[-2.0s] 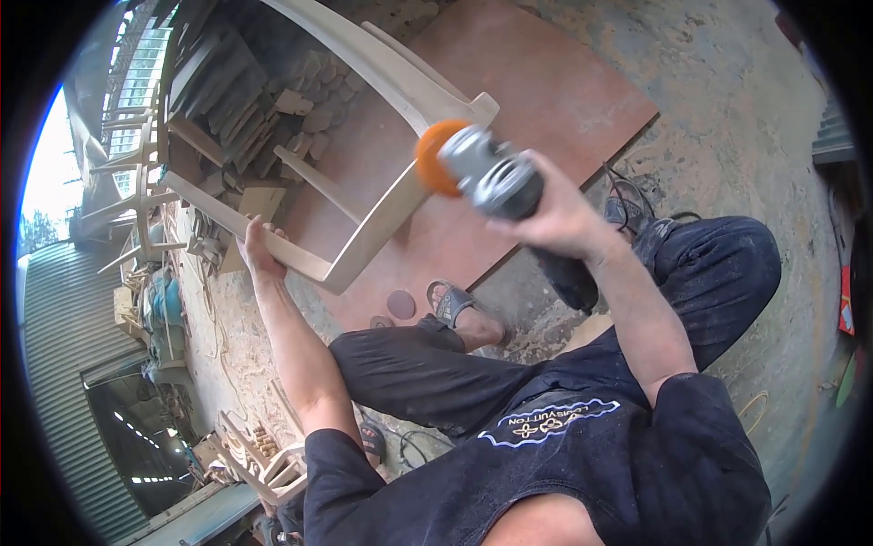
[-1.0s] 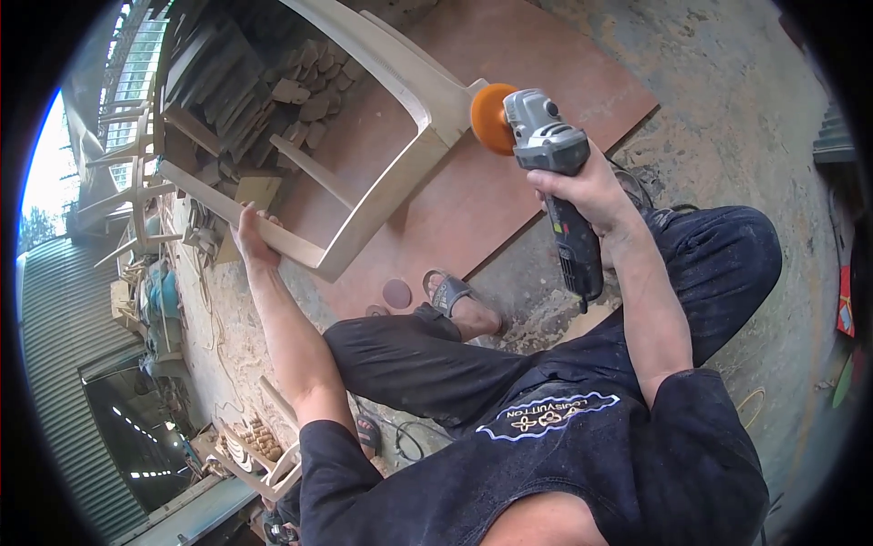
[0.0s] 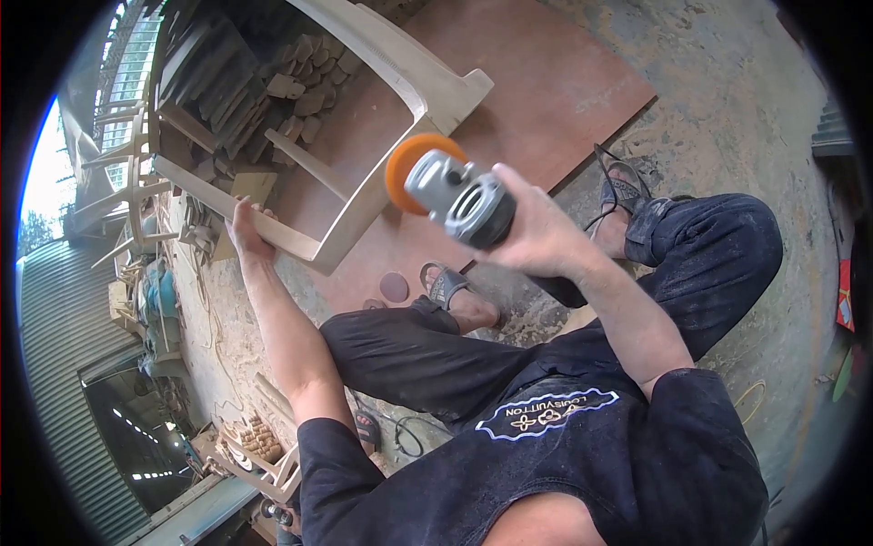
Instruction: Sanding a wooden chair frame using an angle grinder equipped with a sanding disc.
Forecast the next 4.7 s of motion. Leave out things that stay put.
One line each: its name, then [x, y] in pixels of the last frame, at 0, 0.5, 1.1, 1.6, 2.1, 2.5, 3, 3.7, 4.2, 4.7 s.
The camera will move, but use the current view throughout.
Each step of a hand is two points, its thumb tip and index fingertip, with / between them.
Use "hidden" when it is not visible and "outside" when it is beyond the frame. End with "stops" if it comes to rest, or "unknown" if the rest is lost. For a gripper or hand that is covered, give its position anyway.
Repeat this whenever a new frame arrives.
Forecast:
angle grinder with orange sanding disc: [480, 212] [481, 208] [570, 147] [454, 225] [421, 210] [426, 226] [469, 167] [391, 252] [479, 116] [581, 114]
light wooden chair frame: [371, 188] [371, 187] [369, 144] [373, 172] [373, 194] [373, 187] [375, 166] [363, 140] [355, 141] [337, 108]
left hand: [247, 198]/[242, 198] [247, 198]/[243, 198] [246, 182]/[244, 184] [254, 183]/[248, 188] [257, 190]/[250, 195] [257, 185]/[250, 192] [261, 179]/[246, 188] [256, 178]/[243, 183] [252, 185]/[237, 187] [337, 156]/[319, 142]
right hand: [470, 252]/[481, 196] [474, 246]/[482, 188] [539, 169]/[551, 132] [442, 270]/[453, 207] [425, 255]/[428, 190] [427, 265]/[430, 206] [447, 221]/[461, 162] [396, 280]/[390, 228] [458, 155]/[471, 105] [548, 139]/[561, 96]

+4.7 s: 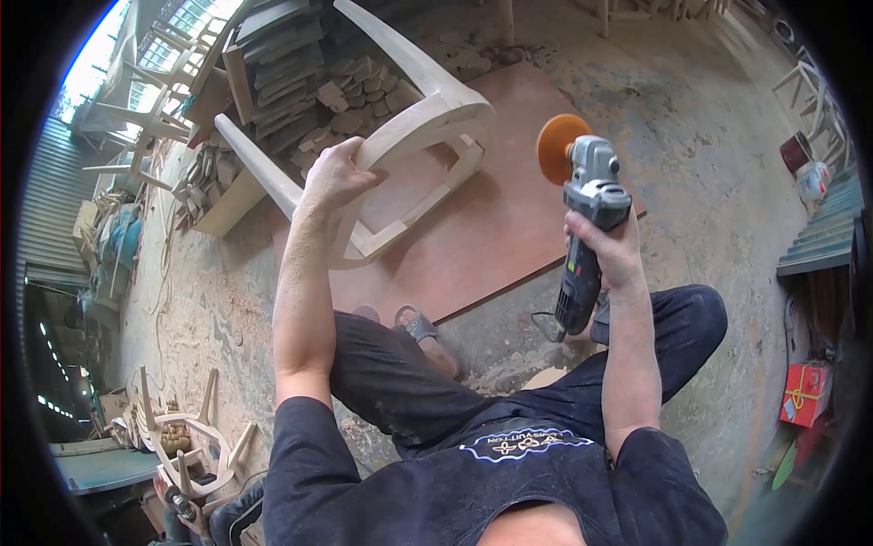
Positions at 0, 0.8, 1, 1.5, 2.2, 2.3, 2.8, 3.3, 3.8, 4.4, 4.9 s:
angle grinder with orange sanding disc: [595, 210] [583, 260] [578, 256] [510, 282] [505, 275] [509, 273] [546, 267] [526, 276] [480, 291] [475, 276] [510, 267]
light wooden chair frame: [398, 136] [386, 227] [389, 231] [393, 225] [394, 238] [397, 237] [402, 229] [393, 231] [378, 226] stops
left hand: [382, 178]/[368, 159] [333, 222]/[331, 238] [343, 232]/[338, 237] [339, 213]/[339, 232] [331, 230]/[341, 241] [330, 230]/[339, 239] [327, 222]/[336, 234] [323, 221]/[330, 232] [313, 222]/[322, 235] stops
right hand: [567, 222]/[584, 193] [561, 264]/[565, 235] [560, 258]/[564, 233] [485, 314]/[507, 267] [480, 309]/[496, 259] [483, 306]/[500, 258] [527, 284]/[530, 258] [506, 299]/[513, 263] [468, 329]/[481, 279] [462, 315]/[473, 262] [494, 297]/[500, 255]

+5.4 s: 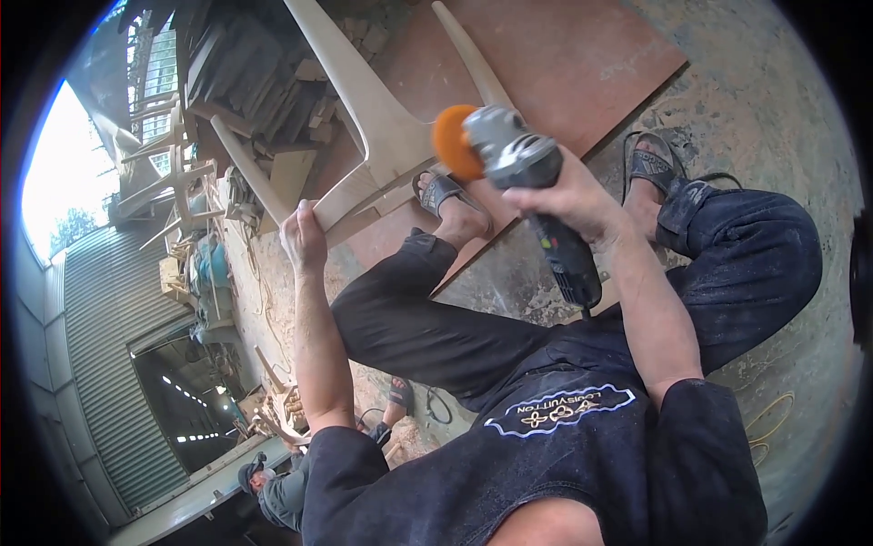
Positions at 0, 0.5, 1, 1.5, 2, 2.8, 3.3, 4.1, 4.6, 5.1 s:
angle grinder with orange sanding disc: [525, 169] [532, 158] [512, 162] [531, 161] [567, 146] [628, 103] [639, 104] [381, 126] [346, 176] [312, 233]
light wooden chair frame: [371, 171] [371, 177] [369, 175] [366, 172] [381, 128] [368, 113] [380, 80] [352, 130] [371, 134] [375, 164]
left hand: [300, 204]/[318, 206] [296, 210]/[318, 211] [296, 206]/[318, 206] [295, 202]/[315, 203] [306, 151]/[321, 151] [307, 86]/[288, 81] [286, 162]/[282, 148] [314, 200]/[327, 197] [306, 191]/[326, 185] [303, 189]/[323, 187]
right hand: [508, 201]/[505, 171] [518, 184]/[512, 160] [501, 183]/[499, 150] [520, 182]/[512, 168] [550, 148]/[546, 143] [609, 100]/[601, 85] [615, 112]/[598, 70] [414, 190]/[371, 101] [379, 239]/[336, 140] [333, 284]/[316, 213]

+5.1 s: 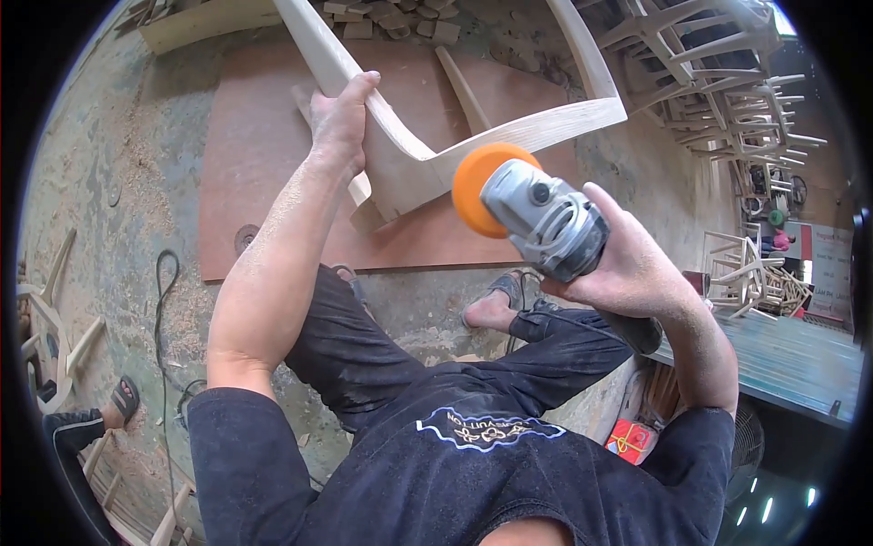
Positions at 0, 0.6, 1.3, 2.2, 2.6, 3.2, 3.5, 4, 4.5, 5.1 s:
angle grinder with orange sanding disc: [565, 238] [565, 185] [644, 143] [585, 190] [662, 158] [610, 183] [662, 166] [597, 181] [671, 160] [626, 150]
light wooden chair frame: [457, 157] [461, 155] [467, 150] [456, 149] [488, 123] [458, 137] [469, 133] [460, 123] [449, 126] [448, 134]
left hand: [376, 74]/[348, 84] [370, 85]/[341, 85] [360, 86]/[337, 90] [358, 85]/[341, 96] [350, 84]/[336, 91] [345, 84]/[331, 90] [346, 85]/[333, 94] [336, 84]/[330, 95] [323, 88]/[318, 94] [326, 89]/[322, 96]
right hand: [543, 293]/[562, 219] [559, 238]/[552, 161] [631, 167]/[622, 148] [571, 233]/[570, 172] [644, 162]/[641, 158] [594, 224]/[591, 164] [643, 179]/[641, 170] [588, 220]/[587, 169] [662, 165]/[648, 157] [616, 190]/[593, 136]

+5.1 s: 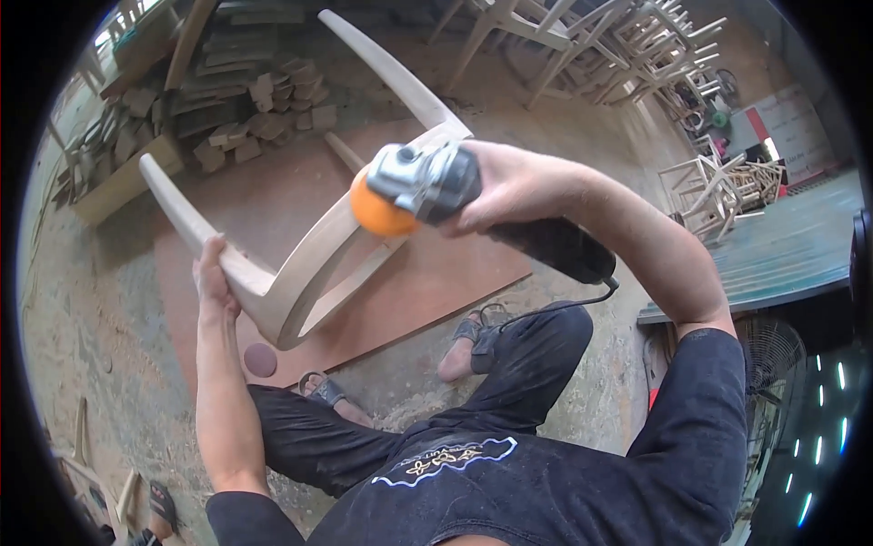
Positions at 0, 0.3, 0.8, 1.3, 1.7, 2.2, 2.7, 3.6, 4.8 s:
angle grinder with orange sanding disc: [447, 184] [515, 133] [460, 187] [557, 162] [570, 239] [561, 331] [529, 373] [488, 368] [485, 372]
light wooden chair frame: [338, 225] [352, 206] [328, 222] [329, 202] [339, 190] [350, 257] [371, 297] stops
left hand: [221, 236]/[225, 239] [219, 235]/[223, 236] [217, 227]/[224, 233] [201, 217]/[198, 219] [369, 211]/[319, 191] [325, 309]/[285, 291] [342, 330]/[313, 308] [343, 326]/[317, 300] [342, 328]/[318, 300]
right hand: [445, 237]/[415, 188] [502, 160]/[498, 155] [459, 229]/[434, 191] [546, 171]/[534, 168] [565, 242]/[553, 233] [536, 367]/[554, 316] [505, 409]/[529, 359] [472, 412]/[486, 351] [472, 418]/[484, 357]

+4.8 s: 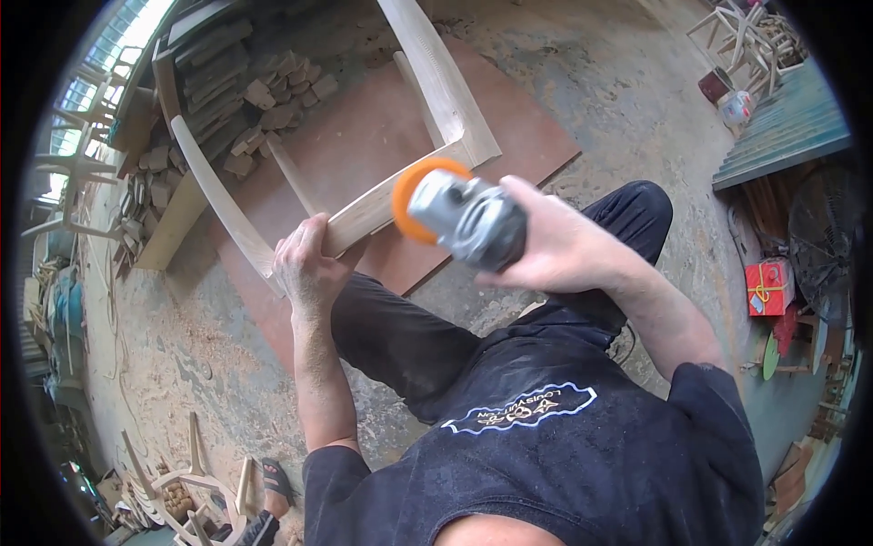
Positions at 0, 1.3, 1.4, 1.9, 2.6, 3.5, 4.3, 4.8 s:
angle grinder with orange sanding disc: [488, 228] [484, 232] [483, 239] [514, 229] [485, 249] [556, 202] [511, 233] [481, 239]
left hand: [364, 240]/[330, 220] [361, 243]/[328, 225] [357, 245]/[323, 228] [360, 244]/[324, 226] [354, 247]/[319, 228] [349, 250]/[314, 231] [358, 244]/[321, 230] [362, 241]/[326, 222]
right hand: [487, 283]/[486, 214] [493, 274]/[500, 209] [483, 290]/[487, 219] [504, 276]/[511, 206] [485, 302]/[489, 237] [544, 239]/[537, 198] [508, 280]/[509, 214] [482, 292]/[482, 222]

